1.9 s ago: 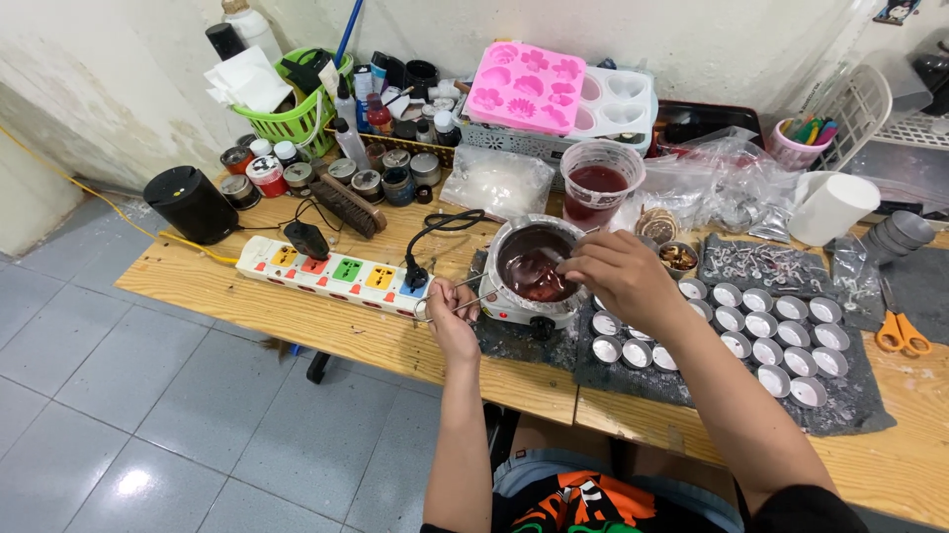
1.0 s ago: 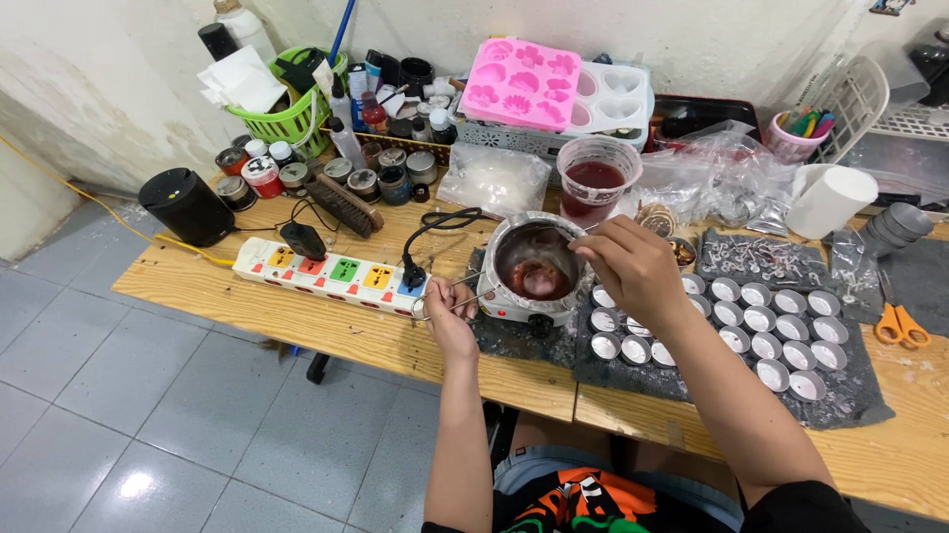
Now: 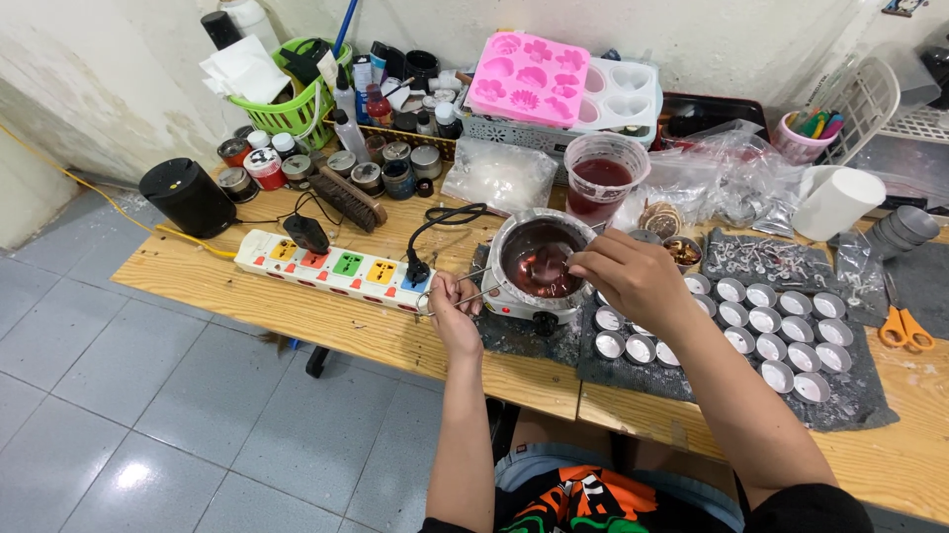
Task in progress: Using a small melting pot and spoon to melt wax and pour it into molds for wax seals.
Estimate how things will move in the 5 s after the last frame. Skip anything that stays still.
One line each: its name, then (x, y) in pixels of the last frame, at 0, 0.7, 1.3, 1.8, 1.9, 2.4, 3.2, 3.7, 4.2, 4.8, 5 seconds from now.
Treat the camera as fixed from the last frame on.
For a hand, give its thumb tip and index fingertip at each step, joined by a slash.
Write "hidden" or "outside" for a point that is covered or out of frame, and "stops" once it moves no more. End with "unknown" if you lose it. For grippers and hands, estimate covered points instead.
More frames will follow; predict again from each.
metal spoon: (564, 265) (567, 265) (562, 242) (574, 257) (578, 264) (586, 264) (590, 239) (588, 250) (596, 252) (581, 236) (600, 245)
left hand: (434, 277)/(452, 292) (433, 277)/(451, 292) (440, 266)/(454, 282) (444, 250)/(453, 267) (445, 250)/(455, 267) (447, 248)/(457, 264) (443, 260)/(456, 277) (442, 270)/(453, 284) (443, 274)/(457, 286) (448, 282)/(464, 294) (447, 283)/(464, 296)
right hand: (573, 269)/(578, 262) (580, 268)/(578, 259) (570, 245)/(568, 241) (588, 261)/(583, 251) (598, 270)/(591, 261) (605, 275)/(594, 261) (626, 251)/(602, 247) (619, 260)/(605, 254) (622, 265)/(609, 247) (627, 247)/(599, 241) (625, 255)/(605, 245)

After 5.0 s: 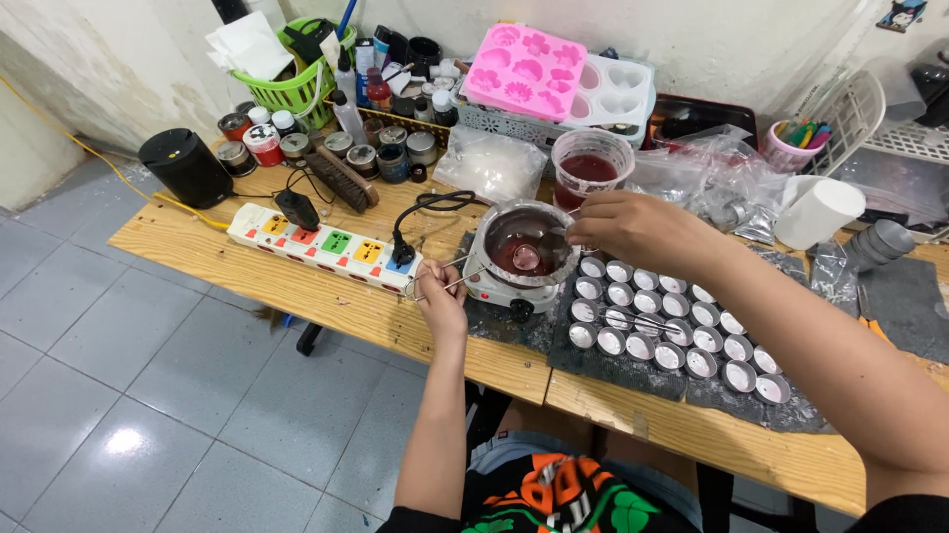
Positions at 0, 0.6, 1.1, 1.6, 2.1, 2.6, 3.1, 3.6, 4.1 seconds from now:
metal spoon: (564, 234) (592, 200) (605, 215) (592, 239) (614, 239) (584, 265) (624, 249) (616, 249) (588, 264)
left hand: (423, 265)/(438, 278) (428, 267)/(435, 272) (429, 268)/(436, 272) (437, 278)/(441, 279) (444, 286)/(449, 286) (456, 293)/(460, 295) (450, 321)/(494, 292) (510, 314)/(550, 313) (564, 297)/(598, 308)
right hand: (586, 246)/(568, 235) (646, 194)/(634, 193) (670, 214)/(654, 216) (639, 256)/(625, 251) (665, 262)/(656, 255) (623, 298)/(617, 289) (668, 278)/(659, 270) (668, 274)/(655, 267) (624, 292)/(619, 282)

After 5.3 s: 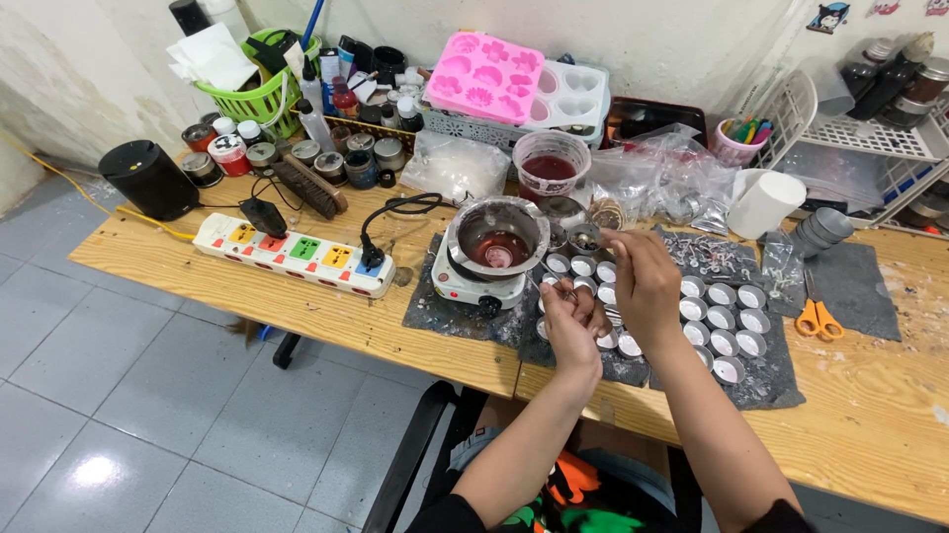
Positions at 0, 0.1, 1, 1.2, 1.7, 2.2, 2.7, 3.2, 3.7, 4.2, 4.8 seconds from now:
metal spoon: (581, 219) (584, 230) (563, 252) (535, 258) (567, 200) (561, 221) (554, 233) (503, 231) (496, 217) (484, 221) (491, 216)
left hand: (539, 286)/(572, 290) (538, 285)/(570, 290) (544, 283)/(571, 287) (545, 294)/(573, 284) (533, 288)/(562, 297) (532, 288)/(564, 297) (529, 287)/(561, 296) (528, 291)/(563, 301) (524, 291)/(566, 299) stops
right hand: (617, 243)/(608, 234) (620, 249)/(611, 240) (587, 287)/(586, 272) (558, 298)/(562, 283) (614, 212)/(601, 206) (598, 235)/(592, 230) (602, 234)/(590, 234) (513, 230)/(518, 224) (500, 200)/(511, 210) (488, 209)/(500, 217) (498, 209)/(507, 208)

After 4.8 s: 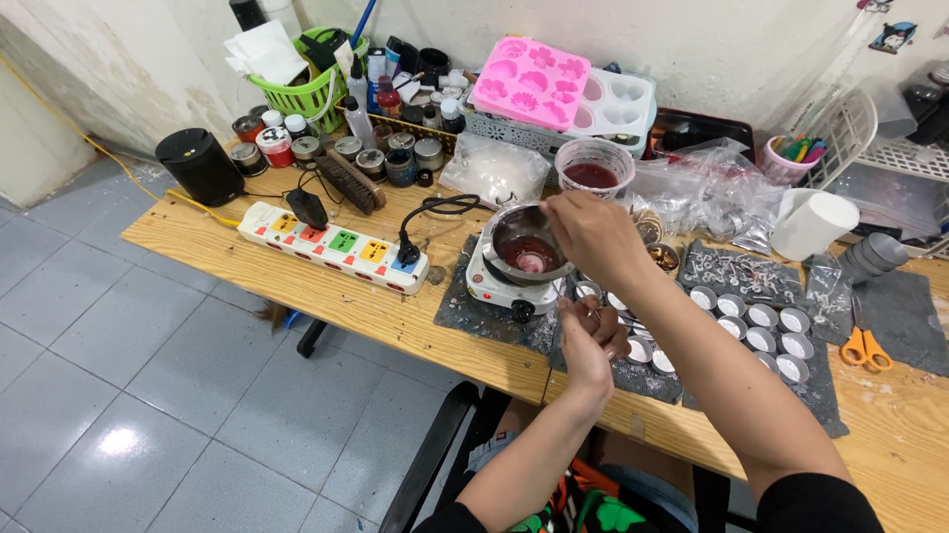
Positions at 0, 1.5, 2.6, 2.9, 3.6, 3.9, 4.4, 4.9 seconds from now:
metal spoon: (537, 218) (546, 213) (559, 212) (563, 216) (568, 215) (544, 244) (534, 223) (524, 214)
right hand: (545, 211)/(554, 211) (579, 229)/(571, 221) (603, 223)/(592, 219) (608, 225)/(594, 221) (611, 223)/(602, 221) (567, 253)/(563, 242) (543, 205)/(552, 211) (523, 211)/(528, 208)

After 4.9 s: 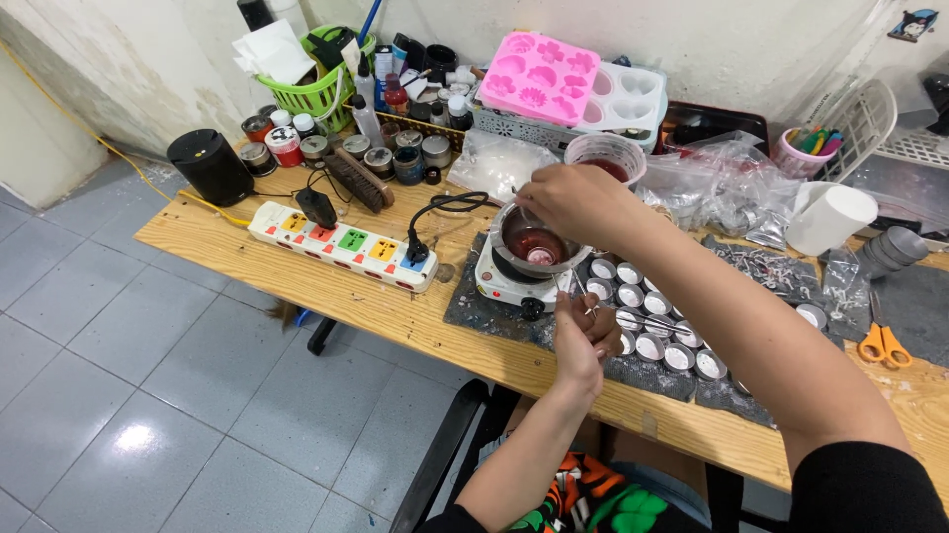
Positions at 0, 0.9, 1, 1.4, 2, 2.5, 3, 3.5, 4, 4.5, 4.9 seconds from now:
metal spoon: (525, 212) (560, 211) (568, 226) (572, 227) (584, 236) (574, 229) (574, 226) (573, 214) (572, 226) stops
right hand: (524, 208)/(529, 205) (595, 224)/(564, 218) (600, 233)/(577, 226) (604, 237)/(585, 227) (630, 238)/(605, 233) (611, 237)/(586, 227) (601, 233)/(589, 221) (600, 220)/(588, 211) (598, 234)/(583, 220) stops

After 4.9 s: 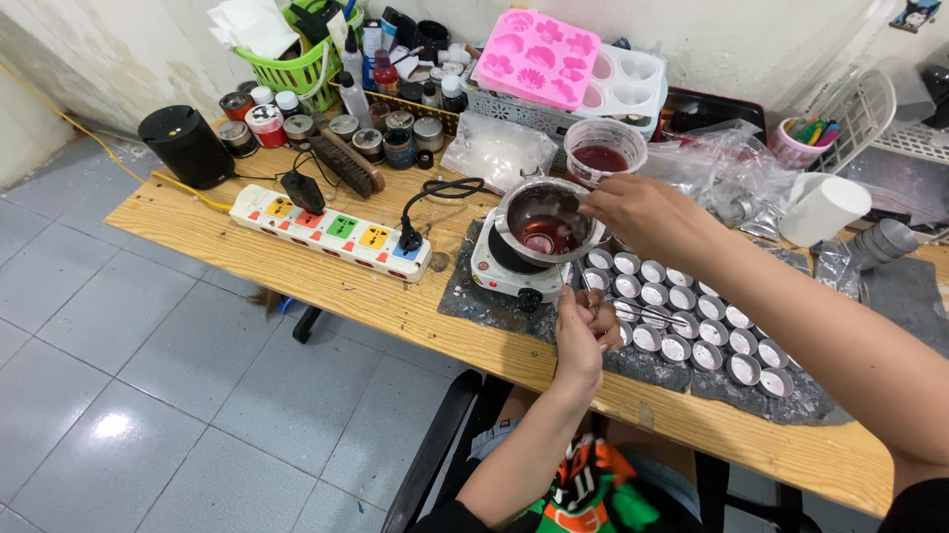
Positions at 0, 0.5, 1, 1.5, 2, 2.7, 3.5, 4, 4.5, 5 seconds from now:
small steel melting pot with wire handle: (549, 219) (548, 221) (552, 216) (540, 221) (522, 216) stops
metal spoon: (574, 209) (571, 206) (578, 220) (615, 166) (620, 178) (609, 192) (616, 189) (611, 197) (624, 200) (597, 210)
left hand: (560, 286)/(595, 306) (563, 287)/(595, 306) (553, 282)/(586, 304) (446, 256)/(469, 253) (411, 218)/(422, 223) (412, 219)/(422, 221) (411, 220)/(423, 222) (412, 223)/(423, 225) (409, 227)/(423, 230) (413, 231)/(425, 234)
right hand: (594, 221)/(585, 206) (589, 194)/(591, 187) (587, 210)/(597, 205) (659, 158)/(648, 156) (670, 178)/(656, 179) (667, 188)/(651, 190) (678, 188)/(661, 190) (674, 198)/(659, 197) (674, 216)/(660, 212) (651, 230)/(636, 223)

